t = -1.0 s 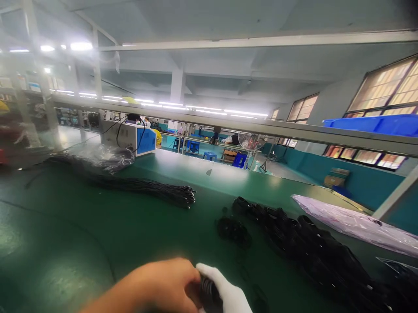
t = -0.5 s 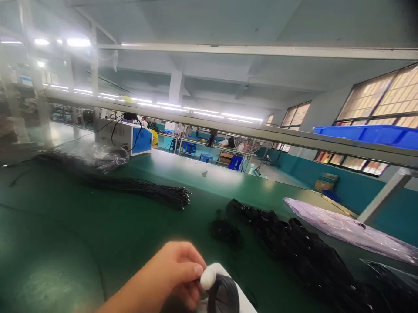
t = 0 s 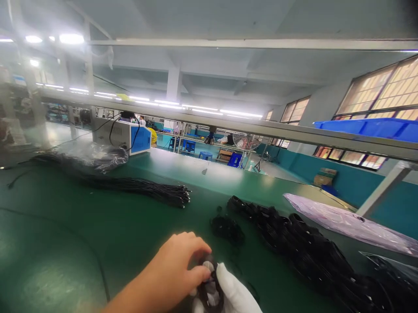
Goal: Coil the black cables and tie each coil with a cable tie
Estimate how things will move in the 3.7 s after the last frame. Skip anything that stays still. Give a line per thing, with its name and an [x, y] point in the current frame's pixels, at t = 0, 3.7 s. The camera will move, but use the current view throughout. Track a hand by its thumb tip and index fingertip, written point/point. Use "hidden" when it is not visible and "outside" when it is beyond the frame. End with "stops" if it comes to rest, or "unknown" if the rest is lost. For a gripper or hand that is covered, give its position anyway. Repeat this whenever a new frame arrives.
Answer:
black cable: [210, 289] [207, 279]
left hand: [200, 271]/[213, 258] [191, 268]/[196, 283]
right hand: [222, 262]/[198, 271] [200, 297]/[196, 299]

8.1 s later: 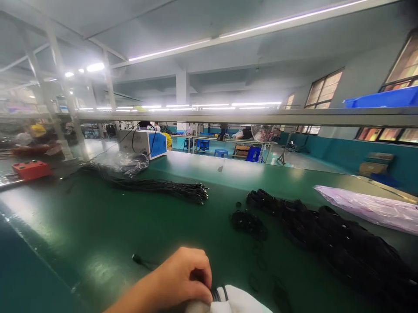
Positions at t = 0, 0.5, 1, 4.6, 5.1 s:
black cable: [217, 295] [236, 271] [227, 278] [217, 286] [218, 287]

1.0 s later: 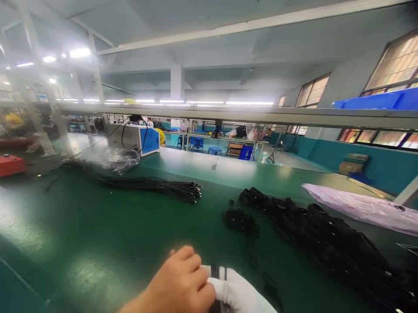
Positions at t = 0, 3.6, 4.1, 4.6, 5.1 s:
black cable: [219, 283] [209, 293] [210, 294] [207, 292] [212, 280]
left hand: [209, 283]/[199, 299] [200, 282]/[216, 289] [202, 272]/[203, 272] [198, 277]/[202, 274] outside
right hand: [214, 266]/[202, 263] [199, 276]/[190, 272] [205, 301]/[190, 298] [194, 305]/[192, 302] [206, 273]/[204, 284]

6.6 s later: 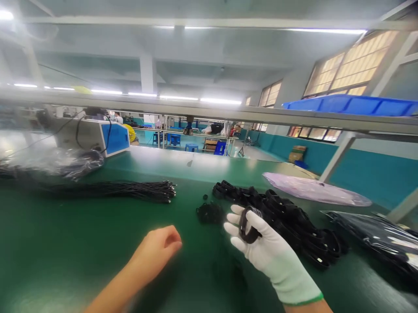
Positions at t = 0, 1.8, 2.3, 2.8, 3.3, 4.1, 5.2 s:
black cable: [250, 225] [201, 268] [223, 262] [211, 265] [201, 265] [193, 259] [187, 266]
right hand: [241, 216]/[232, 212] [189, 273]/[189, 244] unknown

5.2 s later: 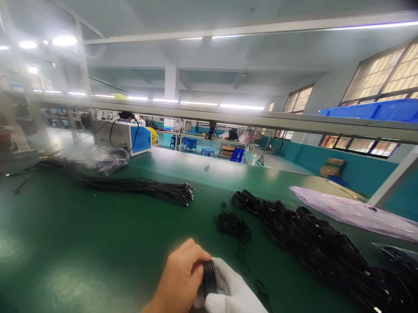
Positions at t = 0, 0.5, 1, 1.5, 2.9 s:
black cable: [208, 280] [216, 283] [212, 274] [209, 276] [202, 291]
left hand: [197, 265]/[212, 265] [199, 277]/[213, 250] [198, 260]/[207, 247] [198, 264]/[204, 253] [192, 288]/[195, 279]
right hand: [206, 303]/[197, 266] [226, 275]/[200, 276] [219, 283]/[204, 264] [209, 298]/[200, 265] [204, 305]/[200, 268]

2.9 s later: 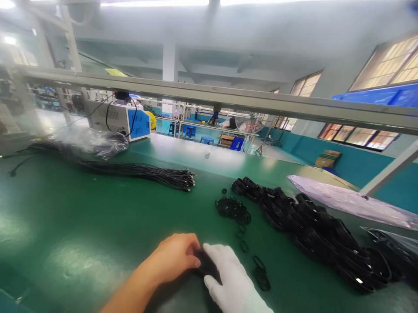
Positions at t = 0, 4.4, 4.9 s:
black cable: [206, 265] [230, 167] [230, 167]
pile of coiled black cables: [307, 228] [302, 215] [290, 193]
left hand: [197, 263]/[199, 255] [297, 236]/[276, 208] [284, 202]/[278, 196]
right hand: [208, 277]/[203, 246] [326, 246]/[370, 249] unknown

